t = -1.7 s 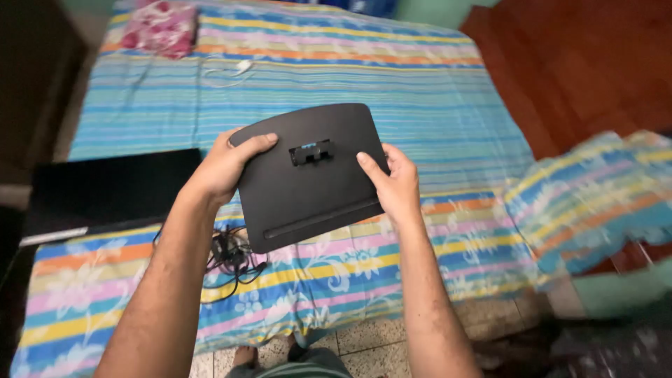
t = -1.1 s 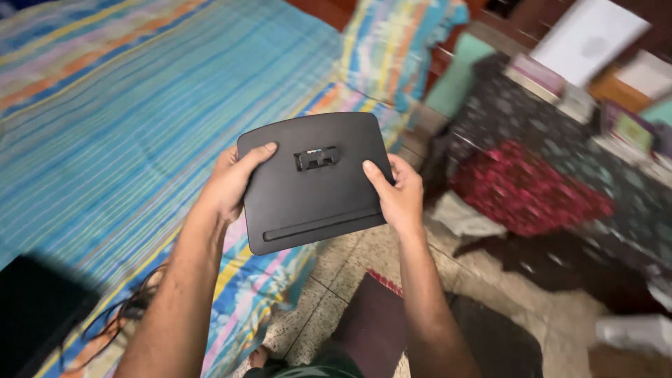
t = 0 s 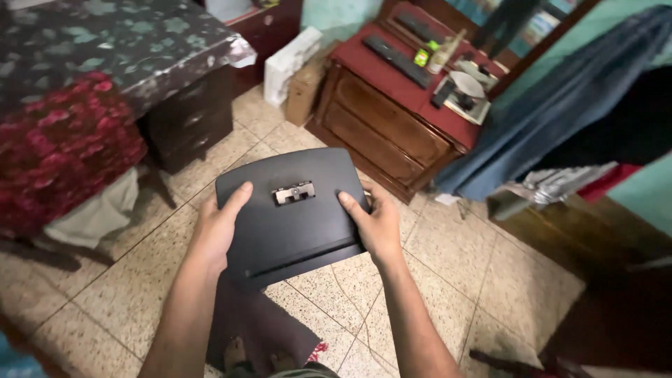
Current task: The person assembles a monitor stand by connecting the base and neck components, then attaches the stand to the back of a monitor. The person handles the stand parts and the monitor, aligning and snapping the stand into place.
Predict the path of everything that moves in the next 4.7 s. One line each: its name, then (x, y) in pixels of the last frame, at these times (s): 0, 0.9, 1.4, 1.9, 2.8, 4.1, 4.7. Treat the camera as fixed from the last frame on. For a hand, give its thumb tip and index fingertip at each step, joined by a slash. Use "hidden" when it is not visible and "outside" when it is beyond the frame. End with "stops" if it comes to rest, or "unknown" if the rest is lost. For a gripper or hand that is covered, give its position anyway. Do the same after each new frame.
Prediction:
black monitor stand base: (294, 215) (353, 178) (391, 150) (406, 96) (406, 53) (356, 68) (360, 68)
black monitor stand neck: (443, 93) (443, 93) (443, 93) (443, 93) (443, 93) (392, 84) (387, 90)
left hand: (248, 186)/(253, 183) (332, 142)/(331, 146) (375, 117)/(370, 123) (393, 65)/(389, 74) (387, 22)/(383, 33) (342, 46)/(340, 53) (346, 47)/(343, 53)
right hand: (340, 194)/(349, 181) (394, 174)/(401, 172) (427, 149)/(433, 150) (438, 98)/(444, 102) (449, 44)/(437, 51) (382, 103)/(392, 110) (379, 105)/(380, 110)

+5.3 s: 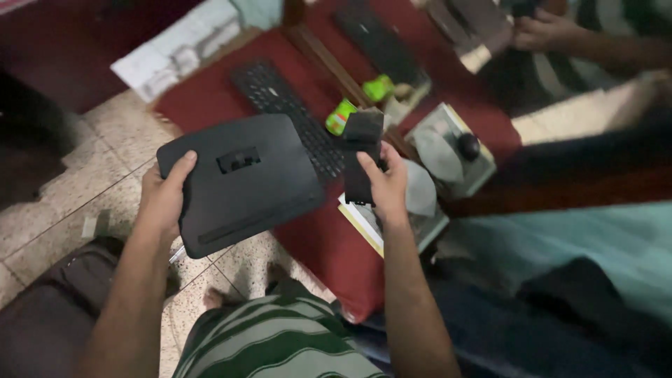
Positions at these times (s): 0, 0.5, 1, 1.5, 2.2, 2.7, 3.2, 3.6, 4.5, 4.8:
black monitor stand base: (242, 183) (92, 336) outside outside outside outside outside hidden hidden hidden
black monitor stand neck: (361, 158) (16, 255) outside hidden hidden hidden hidden hidden hidden hidden
left hand: (189, 156)/(193, 152) outside/(1, 354) outside outside outside outside unknown
right hand: (361, 157)/(365, 145) (19, 245)/outside outside outside unknown

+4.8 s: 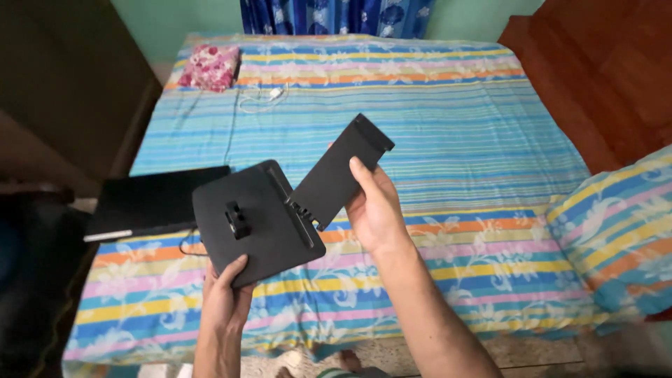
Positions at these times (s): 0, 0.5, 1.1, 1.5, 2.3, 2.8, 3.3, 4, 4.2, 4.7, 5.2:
black monitor stand base: (257, 223) (286, 216) (268, 210) (278, 206) (181, 187) (134, 183) (105, 166) (298, 132) (358, 128) (487, 168) (617, 253)
black monitor stand neck: (340, 172) (390, 159) (390, 133) (390, 121) (321, 109) (264, 108) (245, 97) (463, 171) (541, 226) outside hidden
left hand: (241, 258)/(232, 236) (278, 254)/(261, 233) (274, 242)/(259, 220) (279, 238)/(269, 220) (141, 218)/(142, 193) (86, 211)/(88, 187) (48, 194)/(53, 160) (250, 129)/(274, 105) (308, 109)/(340, 91) (439, 127)/(486, 123) (542, 197)/(598, 195)
right hand: (356, 162)/(344, 146) (403, 146)/(389, 126) (430, 127)/(397, 103) (399, 139)/(389, 105) (335, 151)/(316, 83) (292, 159)/(272, 65) (262, 148)/(248, 37) (447, 248)/(516, 100) (505, 317)/(608, 168) unknown

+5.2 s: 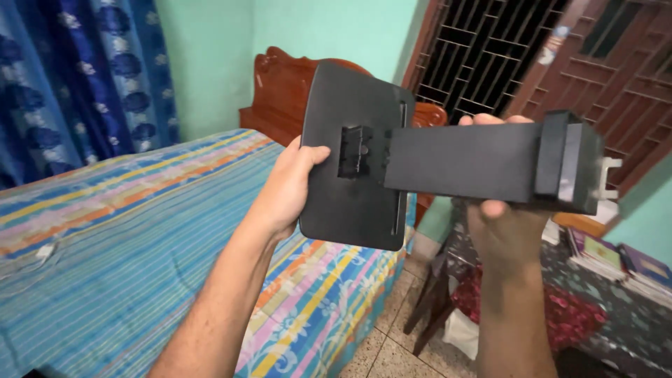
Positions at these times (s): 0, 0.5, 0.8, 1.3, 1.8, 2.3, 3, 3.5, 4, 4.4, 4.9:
black monitor stand base: (357, 155) (385, 162) (392, 158) (407, 144) (419, 135) (415, 131) (408, 135) (409, 132) (412, 135) (407, 139) (404, 143)
black monitor stand neck: (494, 162) (541, 201) (547, 208) (603, 224) (586, 223) (553, 207) (512, 169) (515, 172) (502, 166) (491, 167) (491, 166)
left hand: (321, 151)/(337, 142) (352, 157)/(370, 148) (362, 154)/(382, 143) (386, 143)/(404, 126) (402, 142)/(413, 127) (396, 139)/(408, 124) (387, 135)/(398, 119) (390, 138)/(398, 123) (389, 141)/(400, 125) stops
right hand: (494, 209)/(508, 130) (539, 261)/(575, 165) (552, 276)/(598, 177) (618, 296)/(631, 215) (571, 279)/(655, 203) (542, 265)/(617, 182) (495, 218)/(557, 138) (492, 213)/(547, 135) (471, 210)/(532, 122) (471, 207)/(525, 123) (470, 209)/(519, 133)

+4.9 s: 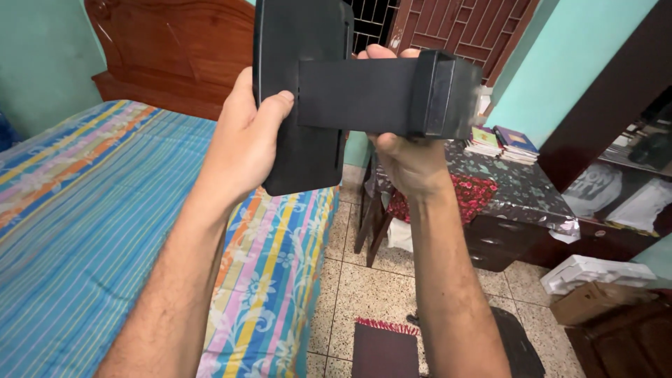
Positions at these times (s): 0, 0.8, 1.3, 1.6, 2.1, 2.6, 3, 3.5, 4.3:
black monitor stand base: (300, 89) (305, 95) (303, 89) (300, 101) (290, 108) (300, 133) (298, 148) (298, 145) (337, 153)
black monitor stand neck: (388, 96) (392, 99) (389, 94) (379, 99) (358, 101) (346, 101) (331, 111) (336, 104) (375, 102)
left hand: (285, 95)/(290, 75) (287, 99)/(293, 76) (285, 100)/(293, 80) (279, 109)/(287, 87) (271, 107)/(257, 78) (230, 116)/(191, 58) (303, 175)/(288, 91) (285, 132)/(239, 77) (316, 170)/(300, 115)
right hand: (380, 141)/(405, 58) (373, 147)/(396, 75) (365, 144)/(386, 68) (350, 147)/(358, 74) (332, 142)/(340, 77) (316, 140)/(330, 82) (303, 162)/(312, 102) (307, 152)/(329, 77) (377, 130)/(345, 118)

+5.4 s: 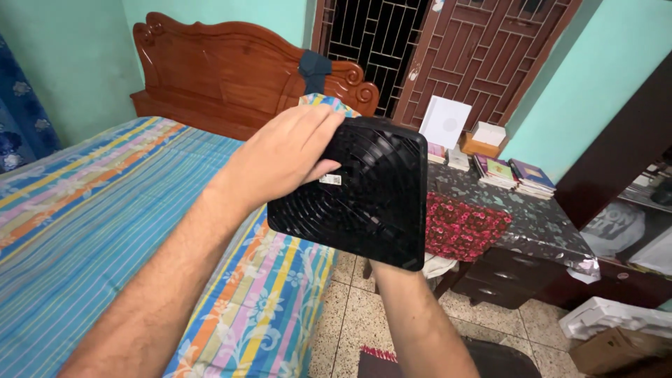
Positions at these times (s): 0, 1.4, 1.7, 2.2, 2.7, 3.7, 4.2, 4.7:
black monitor stand base: (352, 192) (359, 189) (350, 185) (345, 174) (325, 174) (306, 176) (310, 190) (283, 163)
black monitor stand neck: hidden hidden hidden hidden (387, 130) (356, 118) (377, 121) (362, 132)
left hand: (335, 169)/(341, 115) (345, 278)/(341, 154) (337, 251)/(342, 159) (338, 239)/(323, 154) (351, 240)/(290, 151) (344, 241)/(266, 156) (344, 245)/(267, 164) (300, 207)/(263, 175)
right hand: (401, 163)/(372, 151) (402, 163)/(369, 153) (400, 164)/(365, 154) (396, 157)/(359, 149) (365, 105)/(316, 103) (301, 127)/(288, 113) (303, 141)/(323, 119) (345, 113)/(325, 117)

